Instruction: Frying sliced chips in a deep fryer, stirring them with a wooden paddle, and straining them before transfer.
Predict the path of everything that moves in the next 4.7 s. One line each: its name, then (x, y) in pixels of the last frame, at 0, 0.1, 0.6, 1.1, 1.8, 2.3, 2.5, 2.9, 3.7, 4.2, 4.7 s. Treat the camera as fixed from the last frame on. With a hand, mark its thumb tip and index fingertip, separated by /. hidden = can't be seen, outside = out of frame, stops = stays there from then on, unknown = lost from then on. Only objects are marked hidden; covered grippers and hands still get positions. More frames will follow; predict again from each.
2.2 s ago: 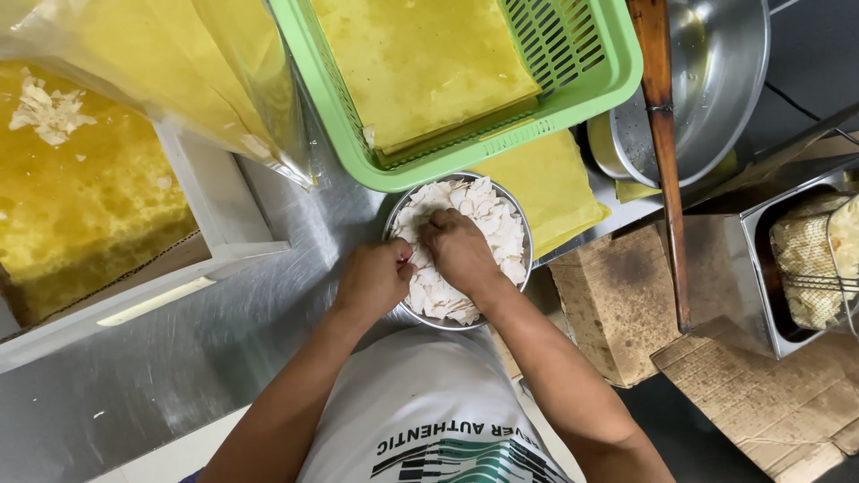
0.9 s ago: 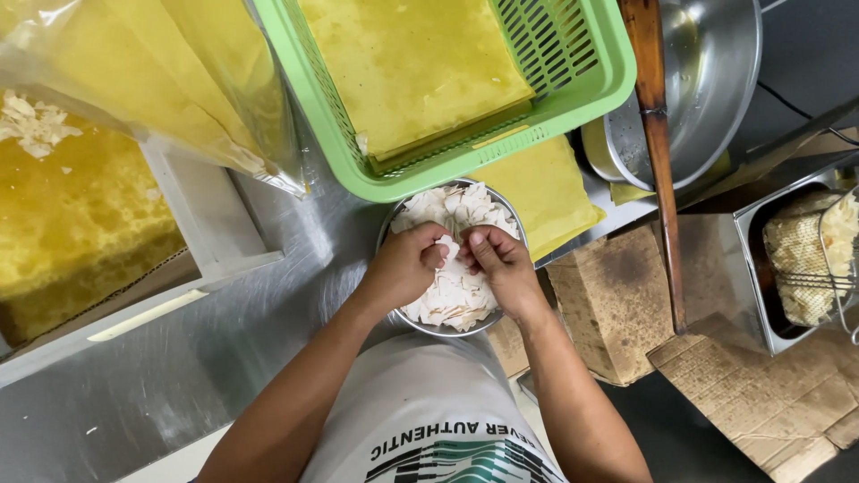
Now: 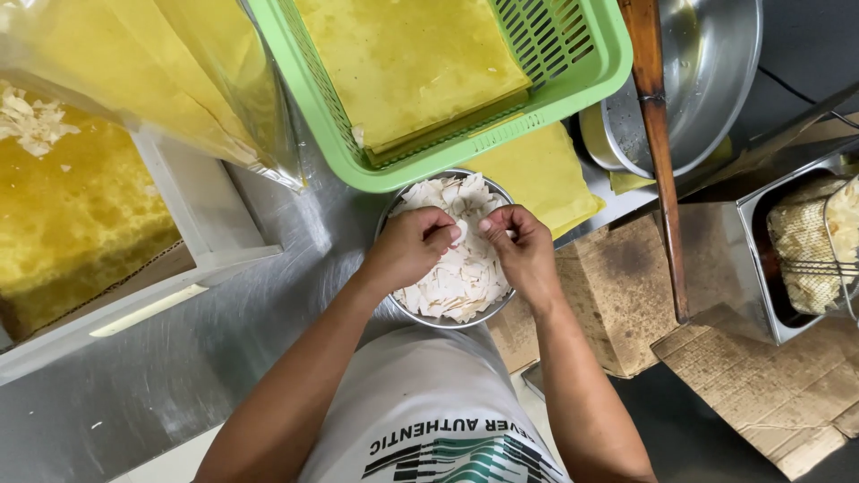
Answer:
left hand: (452, 234)/(457, 235) (463, 237)/(464, 237) (413, 255)/(414, 216) (412, 242)/(418, 226) (423, 231)/(425, 219) (408, 232)/(413, 219) (402, 260)/(409, 237) (411, 242)/(418, 228) (441, 255)/(445, 228) (437, 250)/(444, 243) (406, 247)/(412, 232)
right hand: (481, 221)/(485, 226) (488, 214)/(480, 230) (447, 248)/(448, 243) (461, 252)/(461, 241) (454, 239)/(456, 241) (472, 231)/(471, 234) (455, 243)/(456, 245) (455, 241)/(455, 234) (495, 234)/(497, 241) (485, 246)/(482, 240) (505, 236)/(506, 239)

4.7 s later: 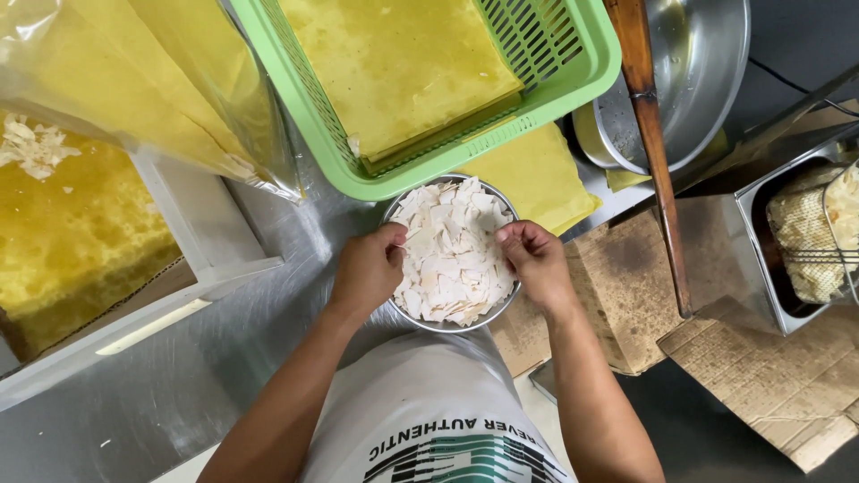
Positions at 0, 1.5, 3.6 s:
left hand: (401, 251)/(406, 236) (409, 335)/(408, 332) (367, 390)/(366, 373)
right hand: (497, 236)/(499, 238) (556, 274)/(537, 261) (467, 332)/(457, 323)

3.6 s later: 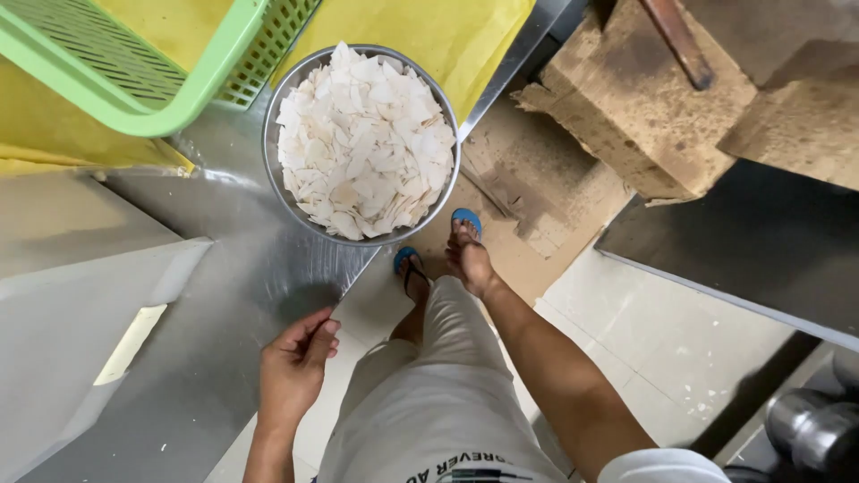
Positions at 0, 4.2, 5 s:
left hand: (331, 326)/(331, 310) (330, 145)/(328, 146) (225, 40)/(225, 47)
right hand: (463, 227)/(455, 222) outside outside

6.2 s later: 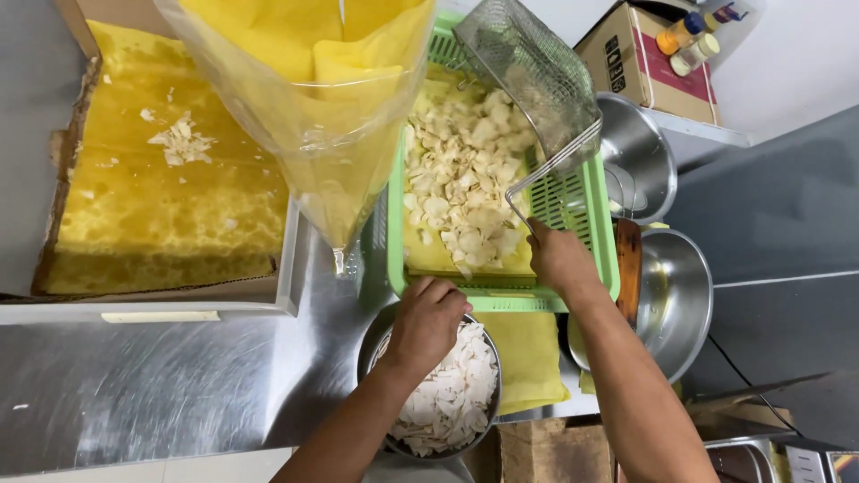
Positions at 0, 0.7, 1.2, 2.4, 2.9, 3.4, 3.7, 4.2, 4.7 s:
wire mesh fryer basket: (529, 81) (546, 112) (568, 138) outside outside outside stops
skimmer with long wooden paddle handle: (627, 266) (627, 266) (627, 266) (627, 266) (627, 266) (627, 266) (673, 352) (697, 352) hidden
right hand: (535, 237)/(532, 221) (553, 308)/(552, 270) (547, 344)/(538, 310) outside outside outside (629, 463)/(646, 434) outside/(753, 470) unknown

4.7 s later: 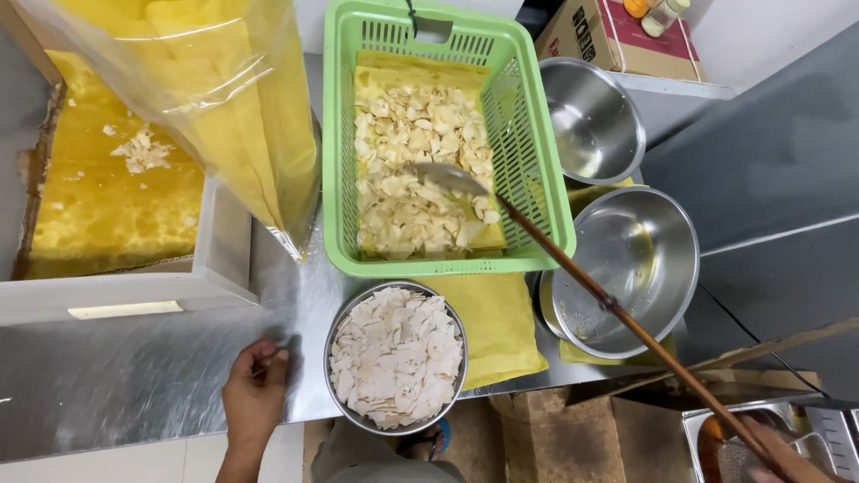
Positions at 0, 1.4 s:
left hand: (282, 354)/(275, 345) (313, 348)/(306, 337)

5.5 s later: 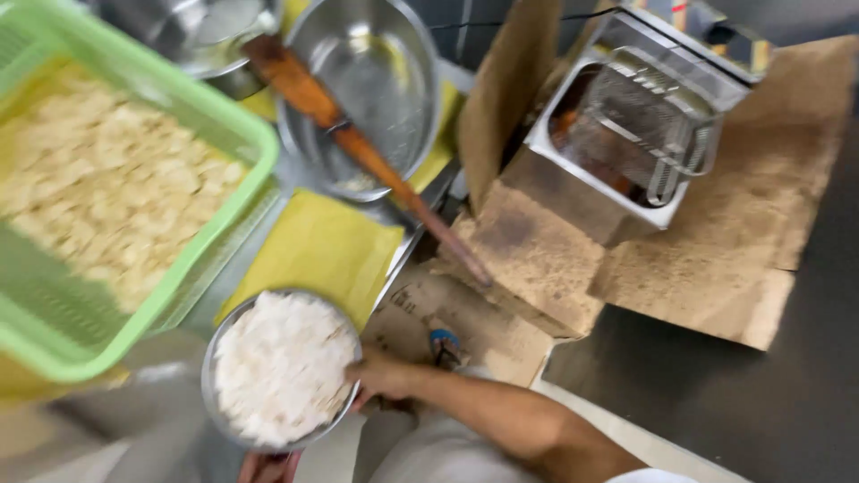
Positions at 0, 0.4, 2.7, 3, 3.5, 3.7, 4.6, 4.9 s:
small round steel bowl: (283, 369) (307, 355) (757, 20) (770, 35) (731, 17) (614, 69) (499, 432) outside
batch of raw white sliced chips: (283, 368) (324, 340) (633, 121) stops
left hand: (291, 453)/(278, 426) (259, 440)/(257, 418) (329, 332)/(299, 323) (321, 353)/(298, 346) (319, 341)/(320, 330) (320, 337)/(294, 314) (414, 439)/(420, 392) outside
right hand: (342, 377)/(332, 363) (379, 377)/(379, 380) (790, 70)/outside (799, 66)/outside (777, 111)/(762, 90) (667, 153)/(664, 109) outside/(594, 448) outside

